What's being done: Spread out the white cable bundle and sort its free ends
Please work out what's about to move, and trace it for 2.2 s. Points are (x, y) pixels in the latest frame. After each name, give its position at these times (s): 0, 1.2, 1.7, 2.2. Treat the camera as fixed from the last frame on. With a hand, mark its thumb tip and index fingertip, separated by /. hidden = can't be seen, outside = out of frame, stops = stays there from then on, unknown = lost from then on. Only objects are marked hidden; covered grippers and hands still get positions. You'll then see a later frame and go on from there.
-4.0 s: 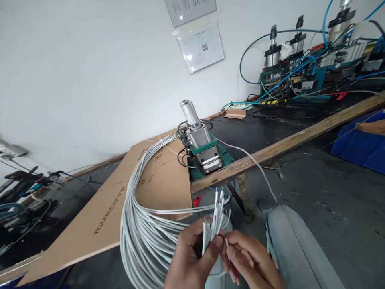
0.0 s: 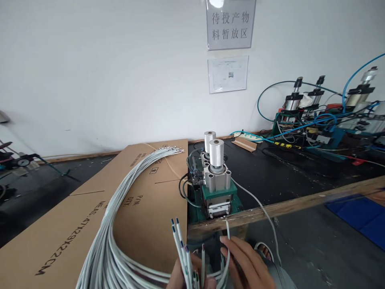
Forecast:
white cable bundle: (103, 253) outside outside outside

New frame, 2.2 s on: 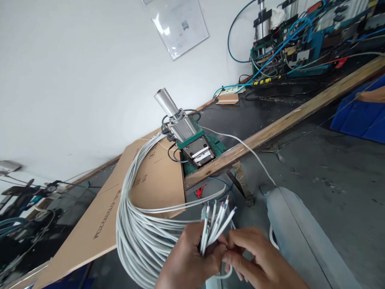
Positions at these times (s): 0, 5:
white cable bundle: (134, 226) (122, 227)
left hand: (218, 253)/(223, 253) (211, 221)/(208, 224)
right hand: (222, 250)/(233, 269) (239, 223)/(225, 219)

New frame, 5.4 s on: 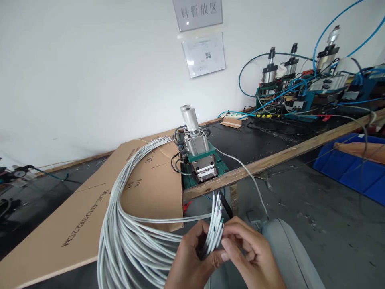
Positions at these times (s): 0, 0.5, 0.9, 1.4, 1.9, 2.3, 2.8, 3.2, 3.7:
white cable bundle: (120, 237) (127, 234) (130, 236) (130, 238) (131, 238) (129, 238) (129, 239) (126, 239) (129, 238)
left hand: (232, 256)/(217, 245) (234, 262)/(222, 256) (225, 245)/(222, 254) (213, 273)/(210, 269) (223, 262)/(217, 274) (224, 267)/(219, 270) (218, 257)/(212, 271) (220, 266)/(212, 271) (224, 262)/(215, 275)
right hand: (222, 237)/(217, 242) (226, 245)/(219, 255) (233, 261)/(217, 273) (231, 275)/outside (224, 272)/outside (221, 273)/outside (220, 269)/outside (216, 266)/outside (218, 267)/outside

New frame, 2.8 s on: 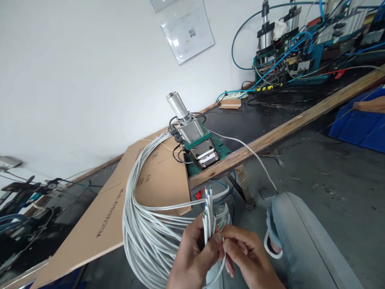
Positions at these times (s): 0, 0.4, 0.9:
left hand: (222, 231)/(220, 244) (227, 239)/(220, 244) (229, 235)/(222, 246)

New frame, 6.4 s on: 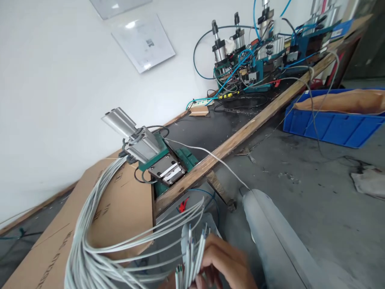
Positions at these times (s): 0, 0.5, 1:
white cable bundle: (84, 258) (93, 264) (89, 279)
right hand: (195, 272)/(196, 284) outside (197, 287)/outside

